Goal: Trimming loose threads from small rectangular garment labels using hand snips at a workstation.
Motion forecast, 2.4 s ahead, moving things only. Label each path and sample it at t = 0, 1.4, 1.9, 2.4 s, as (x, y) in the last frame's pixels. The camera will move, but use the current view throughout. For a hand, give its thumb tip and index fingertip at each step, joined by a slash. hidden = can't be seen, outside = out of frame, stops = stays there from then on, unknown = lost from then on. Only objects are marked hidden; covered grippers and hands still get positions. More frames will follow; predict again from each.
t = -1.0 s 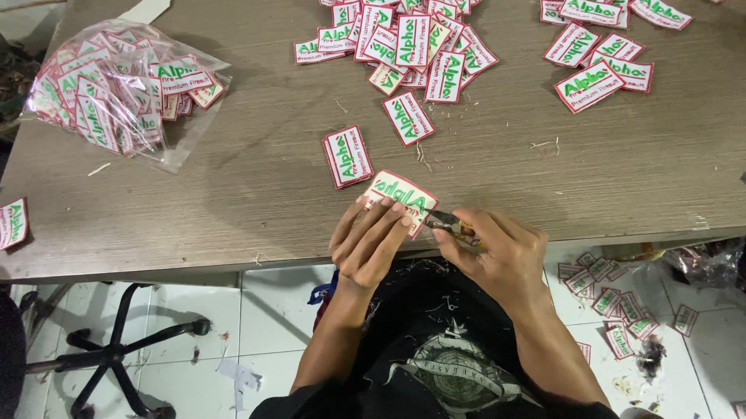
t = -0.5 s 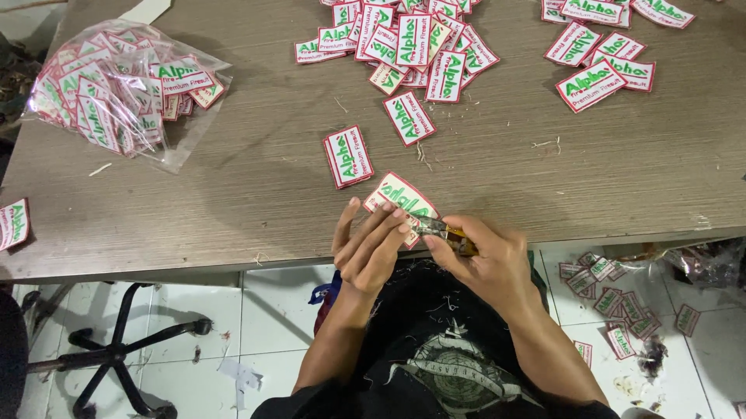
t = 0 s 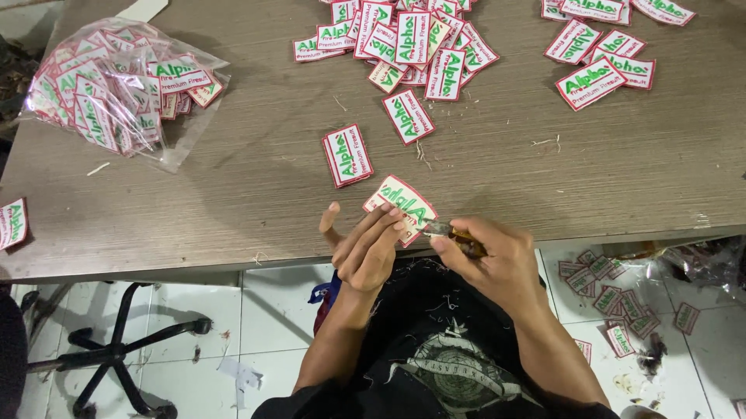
red-bordered Alpha garment label: (401, 207) (405, 209) (408, 210) (414, 215)
left hand: (394, 222)/(409, 223) (408, 236)/(410, 240) (412, 237)/(413, 236) (405, 233)/(411, 235)
right hand: (436, 238)/(454, 227) (438, 251)/(461, 242) stops

